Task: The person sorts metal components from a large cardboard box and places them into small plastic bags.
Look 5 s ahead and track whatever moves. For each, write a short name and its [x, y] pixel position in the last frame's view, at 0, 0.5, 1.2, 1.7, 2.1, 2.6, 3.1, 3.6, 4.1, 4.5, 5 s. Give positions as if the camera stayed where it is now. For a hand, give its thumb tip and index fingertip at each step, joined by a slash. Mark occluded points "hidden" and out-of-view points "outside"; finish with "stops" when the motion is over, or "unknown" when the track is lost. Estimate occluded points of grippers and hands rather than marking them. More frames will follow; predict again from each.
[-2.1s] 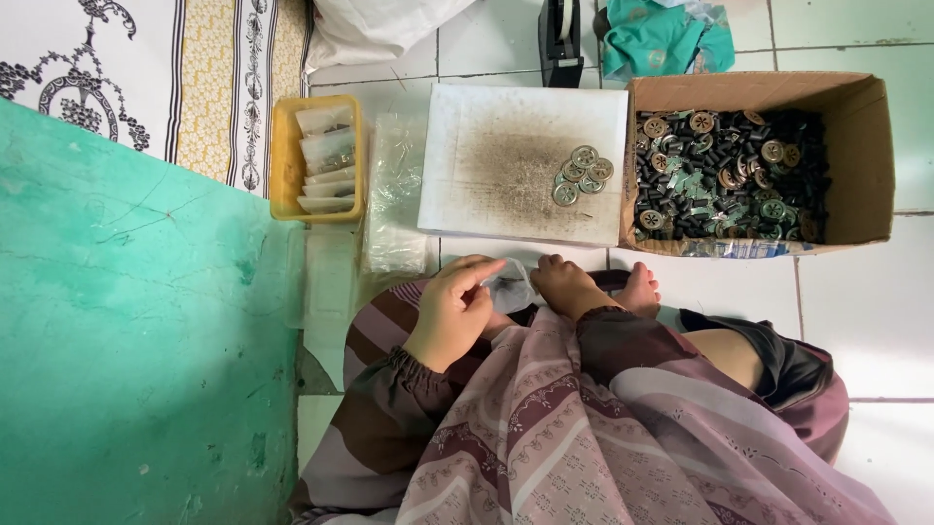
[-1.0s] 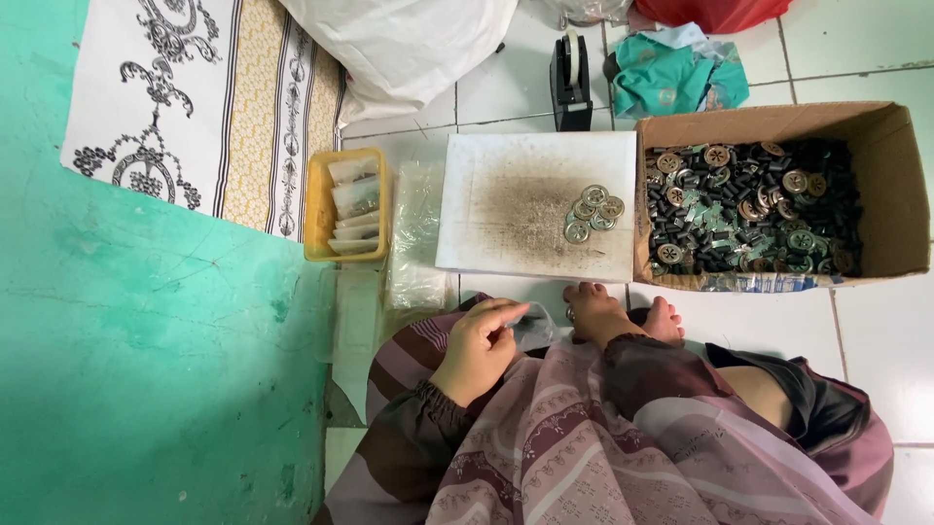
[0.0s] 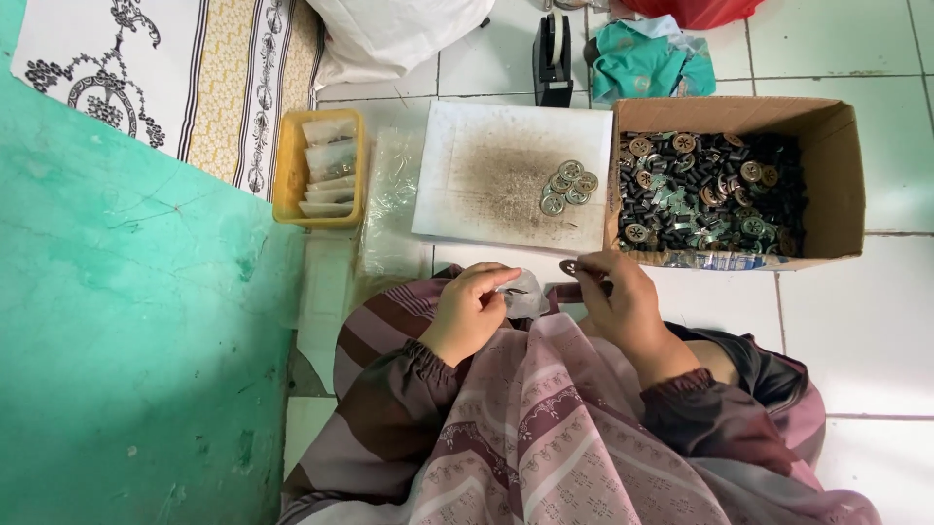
small clear plastic bag: [522, 296] [547, 290] [549, 271] [550, 283] [538, 309] [537, 303] [543, 312] [542, 303] [535, 284] [529, 280] [538, 276]
round metal disc: [585, 182] [585, 182] [585, 186] [554, 272] hidden hidden hidden hidden hidden hidden hidden
round metal disc: [552, 204] [552, 204] [552, 204] [552, 204] [552, 204] [561, 222] hidden hidden hidden hidden hidden
left hand: [498, 295]/[521, 269] [525, 290]/[547, 269] [520, 275]/[545, 249] [527, 278]/[546, 257] [510, 306]/[537, 285] [508, 291]/[534, 273] [516, 301]/[541, 282] [524, 286]/[523, 288] [514, 273]/[533, 262] [503, 266]/[528, 252] [511, 261]/[536, 242]
right hand: [579, 272]/[581, 257] [559, 299]/[567, 294] [579, 194]/[595, 177] [564, 271]/[563, 253] [552, 213]/[568, 199] [571, 230]/[579, 222] [557, 315]/[569, 285] [563, 303]/[563, 290] [579, 198]/[590, 181] [579, 210]/[589, 196] [561, 243]/[563, 228]

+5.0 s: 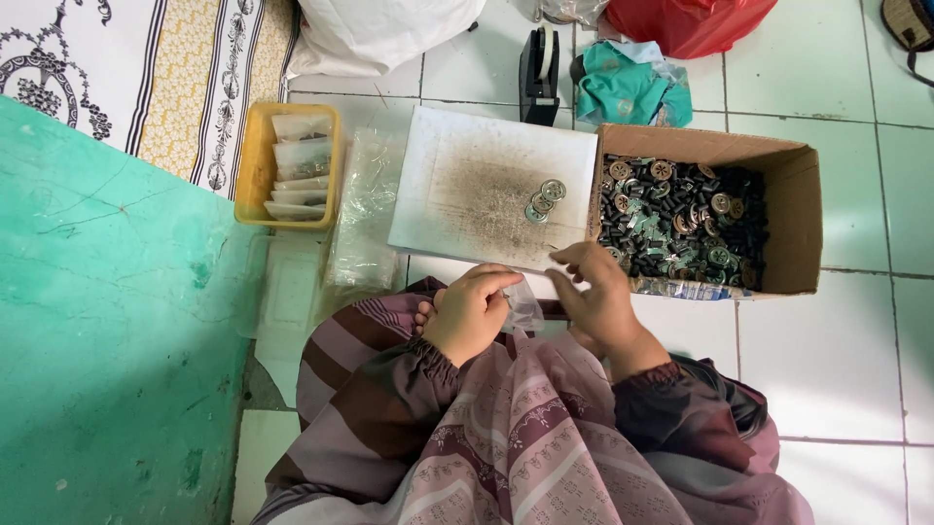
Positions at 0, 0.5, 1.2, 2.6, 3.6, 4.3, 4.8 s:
small clear plastic bag: [522, 306] [516, 305] [503, 315] [504, 326] [510, 346] [519, 367] [548, 384]
round metal disc: [552, 190] [549, 191] [511, 303] hidden hidden hidden hidden
round metal disc: [536, 213] [536, 213] [536, 213] [536, 213] [553, 239] hidden hidden
left hand: [495, 289]/[522, 272] [485, 292]/[516, 275] [478, 298]/[501, 278] [478, 307]/[506, 291] [484, 333]/[515, 317] [490, 354]/[512, 355] [530, 368]/[522, 370]
right hand: [546, 272]/[549, 258] [559, 202]/[554, 182] [520, 304]/[516, 295] [525, 312]/[511, 309] [566, 237]/[561, 237] [531, 388]/[536, 368] [577, 384]/[585, 388]

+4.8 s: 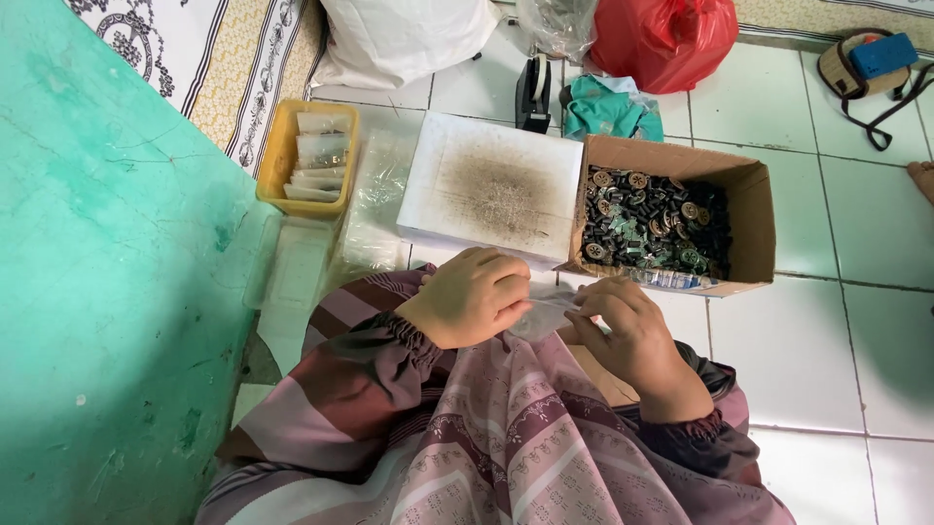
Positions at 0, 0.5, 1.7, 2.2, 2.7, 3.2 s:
small clear plastic bag: [544, 311] [544, 328] [538, 194] [538, 190] [540, 198] [550, 193]
left hand: [530, 295]/[522, 296] [526, 320]/[533, 284] [524, 251]/[512, 250] [536, 235]/[537, 196] [503, 237]/[523, 229] [539, 202]/[539, 203]
right hand: [569, 314]/[577, 312] [573, 331]/[578, 329] [544, 249]/[549, 234] [541, 241]/[547, 213] [560, 270]/[550, 246] [597, 207]/[590, 202]

